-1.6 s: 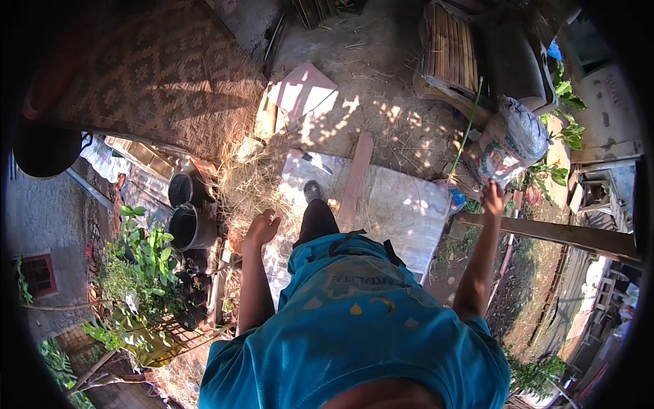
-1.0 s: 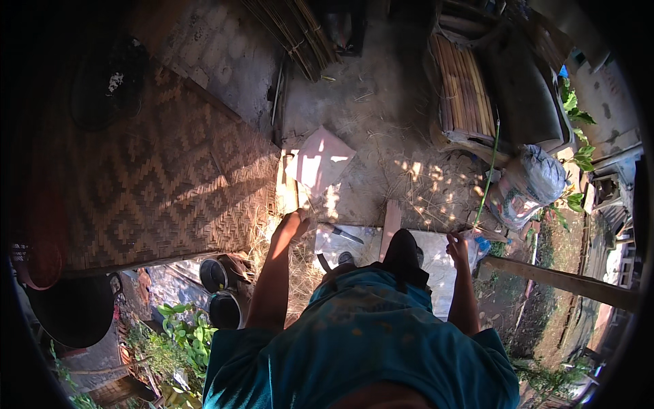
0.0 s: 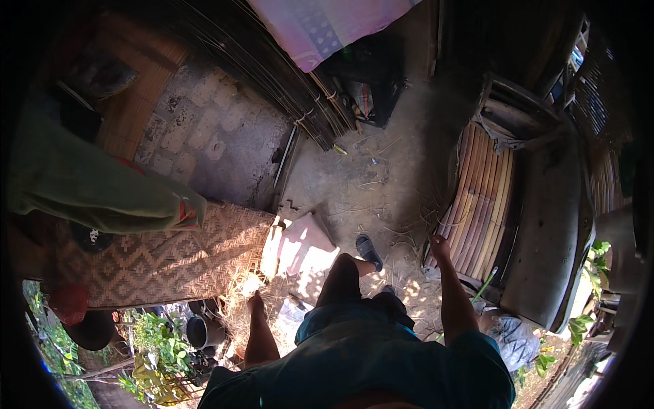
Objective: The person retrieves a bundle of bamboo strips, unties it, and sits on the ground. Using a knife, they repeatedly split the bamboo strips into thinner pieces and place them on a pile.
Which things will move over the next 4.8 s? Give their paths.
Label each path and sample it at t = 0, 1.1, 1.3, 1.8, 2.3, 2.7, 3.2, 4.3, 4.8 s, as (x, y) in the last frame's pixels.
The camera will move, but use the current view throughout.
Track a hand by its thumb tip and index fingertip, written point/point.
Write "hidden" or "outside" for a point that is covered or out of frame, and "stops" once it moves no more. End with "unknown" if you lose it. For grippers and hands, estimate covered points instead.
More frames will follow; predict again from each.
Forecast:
bundle of bamboo strips: (329, 94) (329, 94) (329, 94) (281, 43) (319, 26) (318, 30) (311, 81) (343, 212) (364, 264)
bundle of bamboo strips: hidden hidden hidden hidden hidden hidden hidden (336, 237) (350, 341)
thin bamboo binding tie: hidden hidden hidden hidden hidden hidden (338, 151) (353, 343) (350, 402)
left hand: (258, 290)/(258, 296) (313, 224)/(315, 234) (302, 149)/(298, 159) (277, 20)/(258, 30) (302, 16)/(291, 23) (295, 11)/(281, 23) (298, 38)/(276, 53) (363, 342)/(371, 330) (354, 380)/(346, 372)
right hand: (429, 236)/(431, 237) (302, 21)/(304, 16) (285, 18)/(289, 12) (274, 11)/(271, 15) (297, 5)/(287, 18) outside/(286, 16) (293, 28)/(279, 53) (284, 155)/(288, 159) (300, 266)/(304, 271)

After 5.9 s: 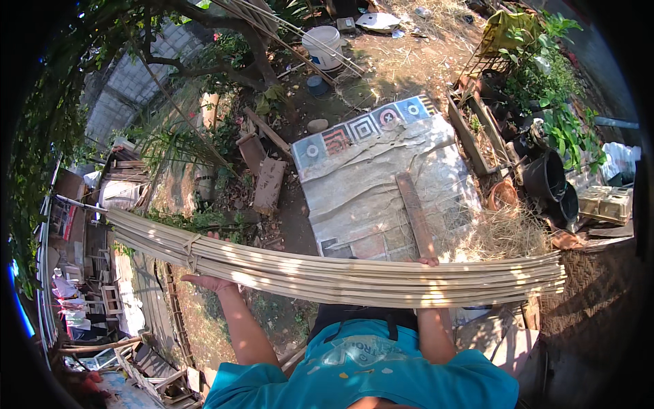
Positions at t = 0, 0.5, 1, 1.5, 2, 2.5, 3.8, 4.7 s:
bundle of bamboo strips: (332, 279) (331, 238) (343, 194) (300, 211) (377, 235) (389, 250) (376, 269) (374, 239)
bundle of bamboo strips: (332, 291) (321, 233) (332, 176) (282, 189) (362, 219) (389, 248) (386, 279) (385, 255)
thin bamboo binding tie: (191, 253) (182, 282) (148, 235) (190, 286) (338, 336) (385, 295) hidden hidden
left hand: (183, 277)/(198, 239) (174, 277)/(182, 265) (148, 237)/(152, 224) (177, 257)/(178, 248) (287, 302)/(269, 283) (363, 315)/(342, 301) (526, 247)/(522, 243) (501, 367)/(502, 362)
right hand: (439, 265)/(438, 265) (373, 170)/(363, 168) (333, 124)/(325, 121) (321, 106)/(318, 108) (324, 132)/(320, 132) (352, 130)/(360, 129) (395, 321)/(393, 320) (420, 314)/(421, 311)

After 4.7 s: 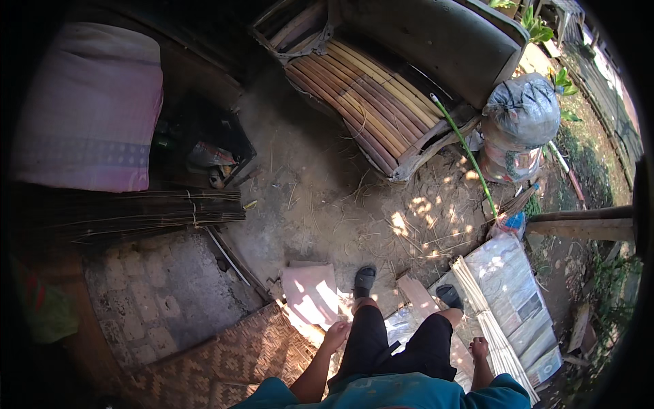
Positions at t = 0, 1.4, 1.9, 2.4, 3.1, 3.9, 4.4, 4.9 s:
bundle of bamboo strips: (493, 329) (493, 329) (493, 329) (493, 329) (509, 341) (451, 329) (451, 318) (441, 325)
thin bamboo binding tie: hidden (481, 314) (481, 314) (481, 314) (485, 344) (424, 314) (429, 304) (427, 311)
left hand: (349, 325)/(346, 324) (289, 339)/(287, 334) (416, 289)/(423, 277) (454, 269)/(470, 258) (465, 295)/(476, 285) (377, 273)/(387, 265) (386, 263)/(397, 254) (383, 272)/(396, 264)
right hand: (475, 338)/(473, 339) (306, 364)/(303, 358) (364, 341)/(363, 342) (371, 325)/(374, 333) (376, 327)/(377, 335) (418, 314)/(423, 318) (425, 302)/(426, 304) (422, 312)/(420, 310)

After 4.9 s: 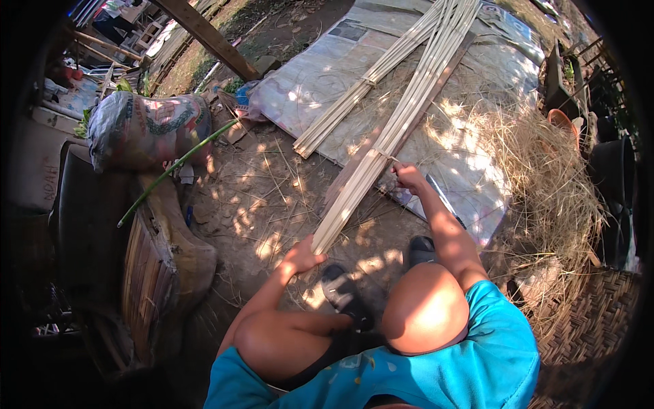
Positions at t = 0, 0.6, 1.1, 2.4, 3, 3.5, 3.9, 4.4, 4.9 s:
bundle of bamboo strips: (401, 123) (389, 114) (386, 111) (348, 142) stops
black-handled knife: (442, 198) (442, 198) (442, 198) (442, 198) (442, 198) (452, 216) (414, 189) (328, 218) (327, 224)
single long bamboo strip: hidden hidden hidden hidden hidden hidden (294, 74) (397, 136) (403, 128)
thin bamboo binding tie: (384, 155) (373, 144) (365, 151) (254, 273) stops
left hand: (327, 257)/(317, 238) (305, 260)/(290, 239) (303, 256)/(286, 236) (372, 214)/(375, 203) (272, 215)/(267, 201) (323, 161)/(323, 159) (274, 97)/(263, 95) (392, 144)/(390, 151) (404, 138)/(397, 140)
right hand: (392, 163)/(391, 168) (378, 157)/(387, 163) (377, 137)/(381, 122) (373, 209)/(374, 209) (455, 229)/(467, 210) (453, 229)/(458, 224) (410, 229)/(416, 219) (378, 252)/(374, 247) (375, 245)/(373, 228)

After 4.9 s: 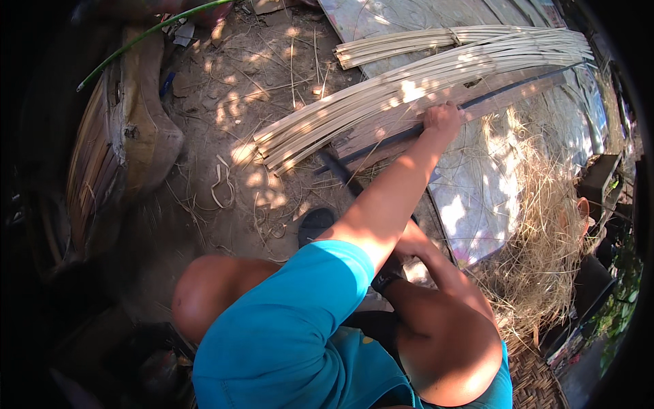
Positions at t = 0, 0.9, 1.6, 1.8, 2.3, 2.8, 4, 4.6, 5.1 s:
black-handled knife: (345, 176) (384, 131) (444, 157) (377, 172) (485, 146) (460, 138) (500, 143) (463, 142) (401, 154)
single long bamboo strip: (465, 104) (453, 102) (454, 116) (434, 114) (422, 126) (423, 121) (407, 119) (397, 129) (368, 135)
left hand: (461, 115)/(449, 111) (456, 105)/(441, 105) (336, 171)/(327, 183) (320, 166)/(319, 181) (295, 183)/(290, 197) (301, 182)/(293, 184) (286, 200)/(283, 207) (252, 210)/(248, 220) (266, 185)/(260, 196)
right hand: (380, 216)/(384, 193) (379, 209)/(378, 185) (443, 191)/(454, 166) (409, 181)/(419, 164) (469, 159)/(475, 157) (446, 157)/(453, 155) (483, 152)/(484, 157) (450, 159)/(458, 152) (434, 151)/(441, 145)

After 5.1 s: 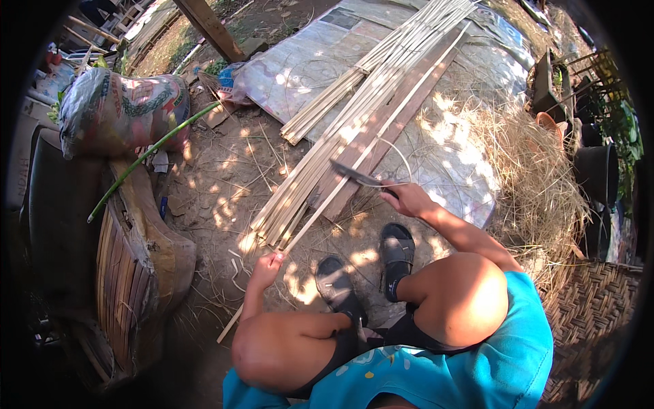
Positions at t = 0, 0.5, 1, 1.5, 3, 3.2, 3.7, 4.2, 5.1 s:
black-handled knife: (363, 179) (337, 217) (379, 162) (413, 139) (397, 145) (352, 192) (393, 151) (382, 160) (369, 176)
single long bamboo strip: (344, 181) (330, 203) (333, 197) (336, 199) (327, 209) (316, 219) stops
left hand: (281, 251)/(280, 263) (291, 262)/(285, 260) (291, 256)/(290, 255) (285, 275)/(284, 278) (284, 258)/(285, 272) (278, 262)/(278, 280) (298, 251)/(294, 253) (301, 244)/(297, 253) (305, 244)/(297, 248)
right hand: (397, 166)/(401, 159) (365, 231)/(361, 218) (392, 183)/(397, 174) (421, 160)/(425, 158) (408, 165)/(414, 161) (378, 209)/(379, 195) (408, 174)/(413, 166) (395, 182)/(401, 172) (388, 198)/(391, 185)

